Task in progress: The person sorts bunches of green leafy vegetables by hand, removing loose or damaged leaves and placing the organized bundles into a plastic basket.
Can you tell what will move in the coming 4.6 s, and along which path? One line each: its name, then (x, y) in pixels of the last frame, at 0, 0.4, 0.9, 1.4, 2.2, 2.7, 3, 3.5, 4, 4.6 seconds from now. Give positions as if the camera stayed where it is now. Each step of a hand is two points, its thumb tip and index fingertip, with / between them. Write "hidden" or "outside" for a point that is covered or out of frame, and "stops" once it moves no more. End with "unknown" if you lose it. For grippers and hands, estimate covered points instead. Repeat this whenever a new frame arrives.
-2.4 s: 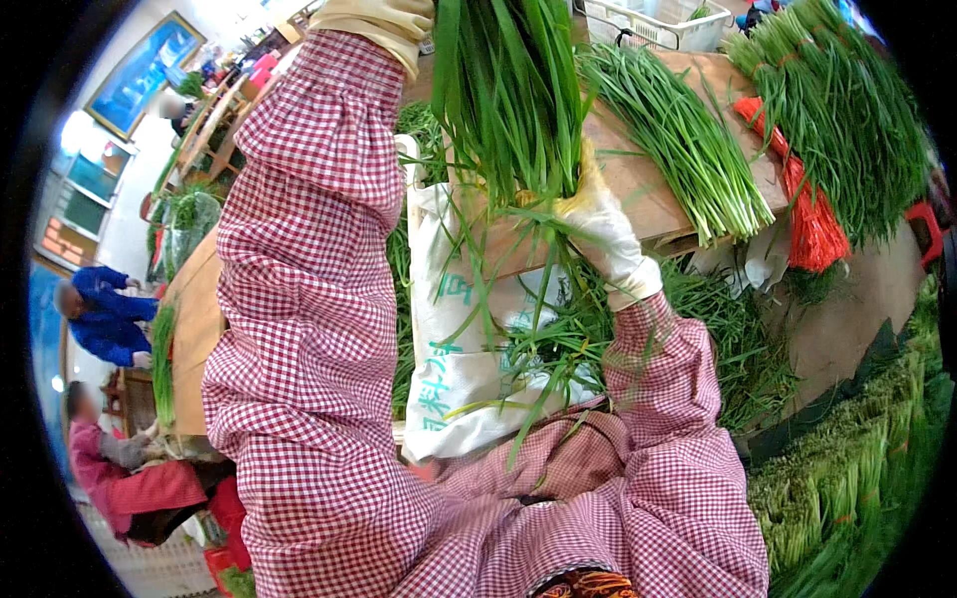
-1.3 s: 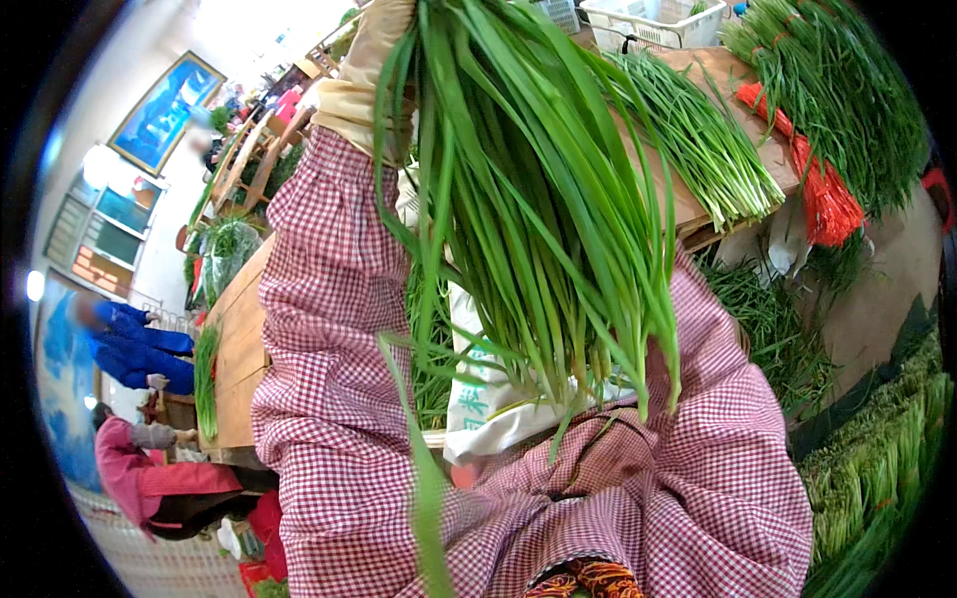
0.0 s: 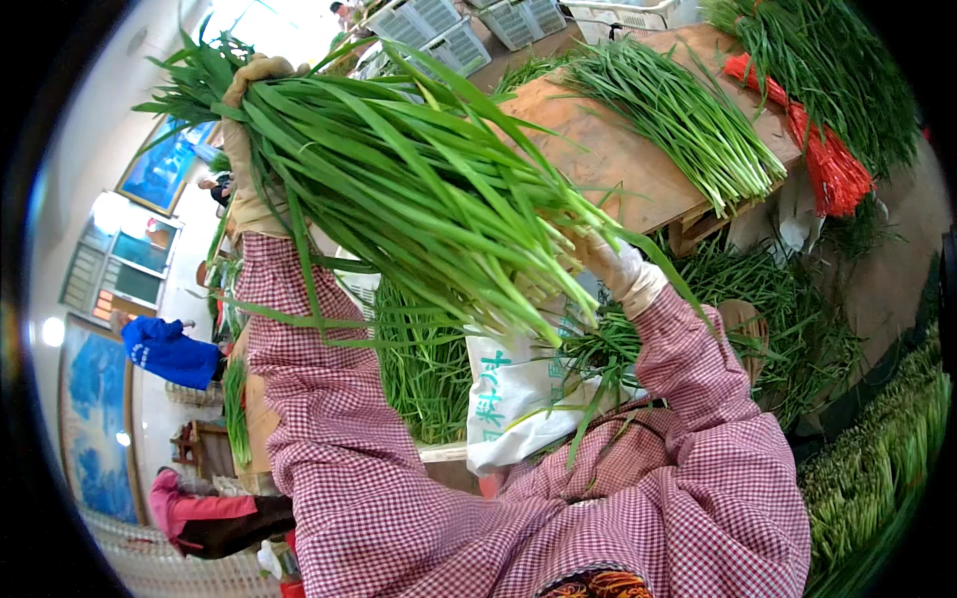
bunch of green garlic chives: (404, 172) (391, 182) (390, 195) (426, 191) (410, 200) (425, 204) (431, 198) (449, 183) (449, 190) (417, 181)
left hand: (239, 83)/(261, 67) (247, 108)/(274, 98) (247, 117)/(269, 102) (273, 118)/(292, 110) (263, 123)/(285, 109) (290, 124)/(307, 115) (272, 125)/(289, 115) (261, 117)/(288, 105) (256, 118)/(279, 108) (253, 119)/(271, 105)
right hand: (567, 213)/(539, 206) (592, 282)/(586, 296) (613, 277)/(608, 279) (596, 208)/(569, 207) (596, 261)/(588, 265) (584, 261)/(541, 277) (587, 259)/(536, 246) (587, 249)/(571, 226) (601, 250)/(571, 237) (662, 313)/(633, 319)

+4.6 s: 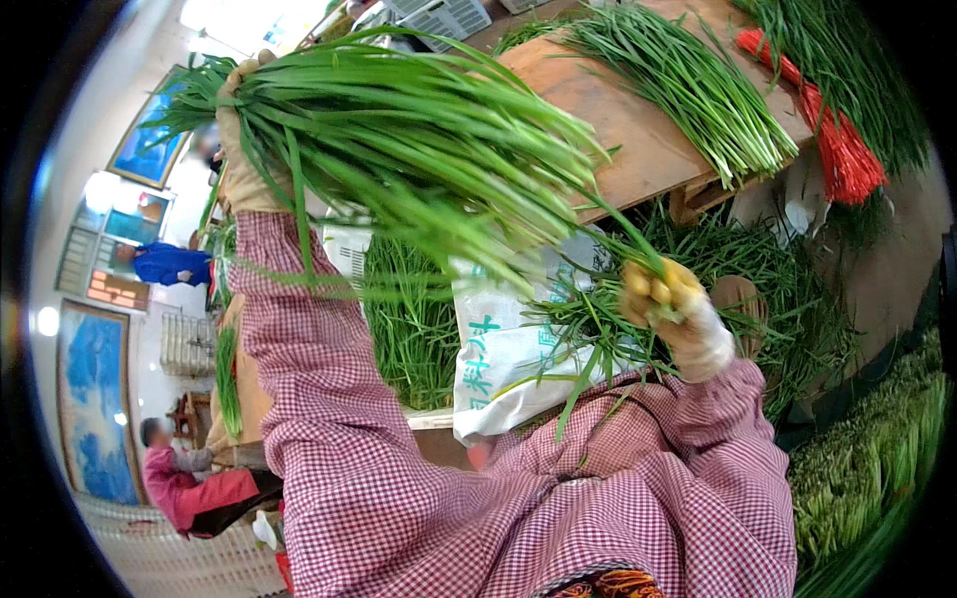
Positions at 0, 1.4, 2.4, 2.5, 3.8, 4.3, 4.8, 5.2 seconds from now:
bunch of green garlic chives: (404, 135) (377, 144) (395, 108) (408, 104) (318, 184) (325, 168) (387, 208) (394, 211)
left hand: (230, 79)/(248, 63) (192, 93)/(212, 69) (208, 66)/(223, 59) (207, 65)/(221, 57) (208, 171)/(220, 157) (186, 158)/(216, 134) (213, 88)/(235, 66) (242, 122)/(244, 122)
right hand: (665, 284)/(632, 288) (630, 312)/(631, 318) (612, 272)/(610, 238) (590, 259)/(588, 222) (904, 192)/(885, 172) (569, 177)/(571, 141) (595, 36)/(512, 31) (549, 275)/(540, 296)

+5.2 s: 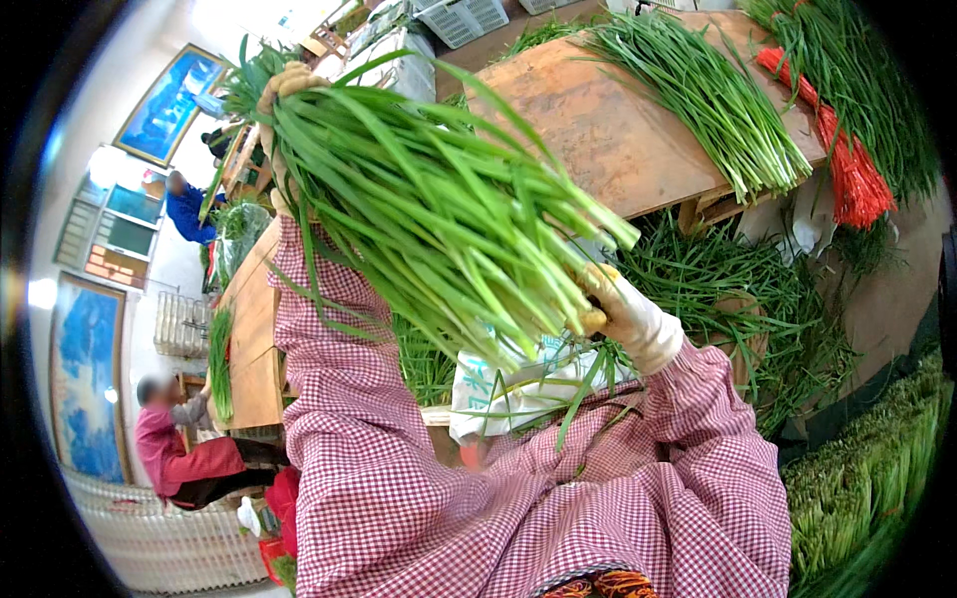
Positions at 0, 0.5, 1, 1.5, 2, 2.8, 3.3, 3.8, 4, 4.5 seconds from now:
bunch of green garlic chives: (419, 194) (380, 167) (470, 53) (610, 184) (495, 191) (434, 195) (436, 201) (437, 204) (437, 204) (420, 203)
left hand: (270, 89)/(272, 90) (255, 72)/(274, 59) outside outside (393, 47)/(413, 55) (327, 106)/(341, 98) (304, 123)/(320, 109) (315, 115)/(337, 96) (318, 102)/(336, 92) (298, 122)/(313, 113)
right hand: (573, 272)/(560, 293) (695, 302)/(699, 298) (453, 144)/(513, 5) (581, 12)/outside (598, 227)/(581, 243) (548, 235)/(551, 224) (623, 218)/(606, 229) (626, 219)/(618, 205) (568, 232)/(559, 207) (678, 284)/(674, 268)

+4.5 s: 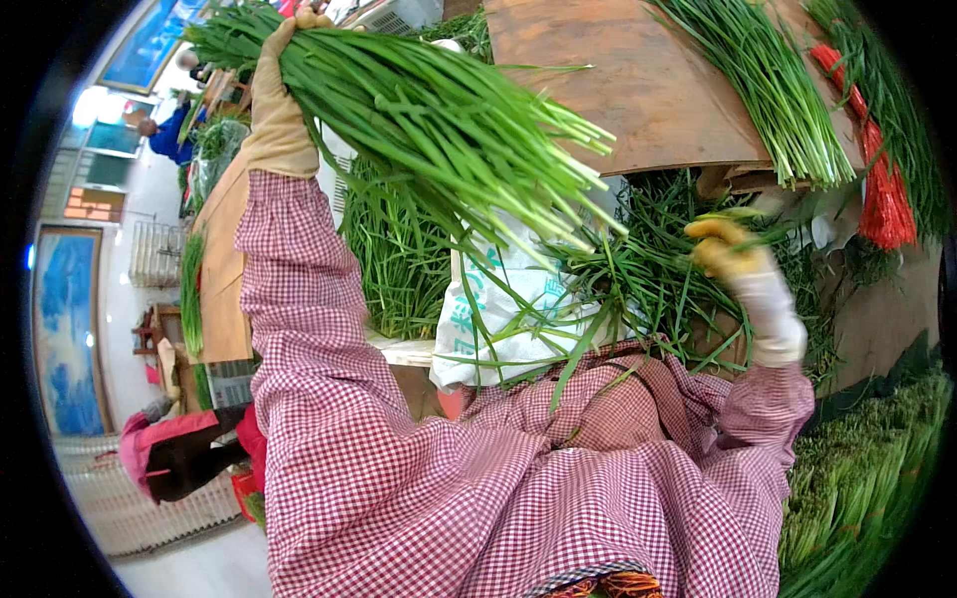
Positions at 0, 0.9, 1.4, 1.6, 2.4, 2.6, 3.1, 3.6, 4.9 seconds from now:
bunch of green garlic chives: (419, 120) (439, 61) (412, 62) (415, 64) (425, 79) (443, 93) (423, 86) (376, 77) (372, 7)
left hand: (283, 25)/(303, 14) outside outside outside outside outside (244, 17)/outside (180, 37)/(194, 21) outside
right hand: (698, 250)/(694, 232) (713, 187)/(688, 185) (644, 173)/(654, 176) (706, 246)/(712, 237) (576, 173)/(576, 163) (604, 195)/(612, 190) (704, 284)/(705, 280) (621, 150)/(579, 120) (686, 188)/(675, 204)

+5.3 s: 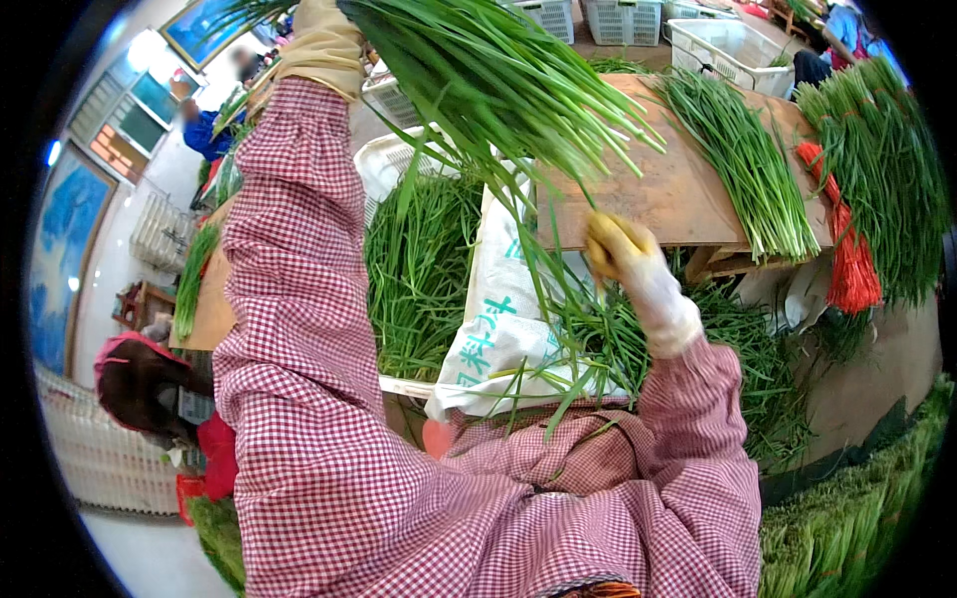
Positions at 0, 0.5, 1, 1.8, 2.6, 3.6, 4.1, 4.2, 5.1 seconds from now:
bunch of green garlic chives: (478, 67) (521, 48) (513, 43) (635, 159) (624, 148) stops
left hand: outside outside outside (604, 69)/(594, 66) (576, 227)/(583, 197) (621, 206)/(639, 175) (626, 213)/(635, 179) (620, 213)/(624, 178) (587, 199)/(594, 163)
right hand: (594, 217)/(598, 254) (576, 236)/(583, 206) (704, 370)/(712, 361) (700, 216)/(710, 209) (655, 247)/(656, 216) (632, 237)/(637, 230) (519, 444)/(525, 426) (565, 345)/(569, 325) (607, 302)/(619, 288)

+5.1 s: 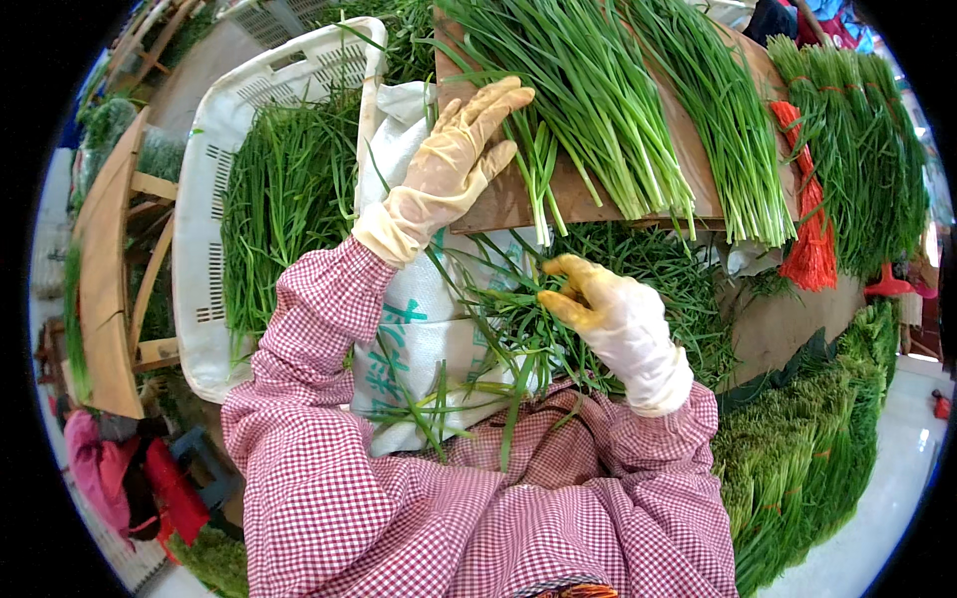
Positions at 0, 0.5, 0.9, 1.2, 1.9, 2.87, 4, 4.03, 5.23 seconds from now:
bunch of green garlic chives: (576, 87) (576, 87) (576, 87) (582, 69) (555, 94) (557, 85) (594, 87) stops
left hand: (512, 150)/(526, 98) (547, 150)/(571, 102) (552, 140)/(577, 85) (623, 125)/(655, 94) (526, 150)/(573, 119) (588, 129)/(611, 94) (649, 141)/(652, 136) (653, 146)/(658, 136) (626, 145)/(653, 121)
right hand: (545, 298)/(557, 272) (553, 201)/(545, 182) (530, 290)/(533, 264) (686, 188)/(697, 165) (639, 167)/(652, 122) (608, 241)/(606, 224) (662, 207)/(672, 182) (664, 209)/(673, 184) (643, 188)/(660, 163)

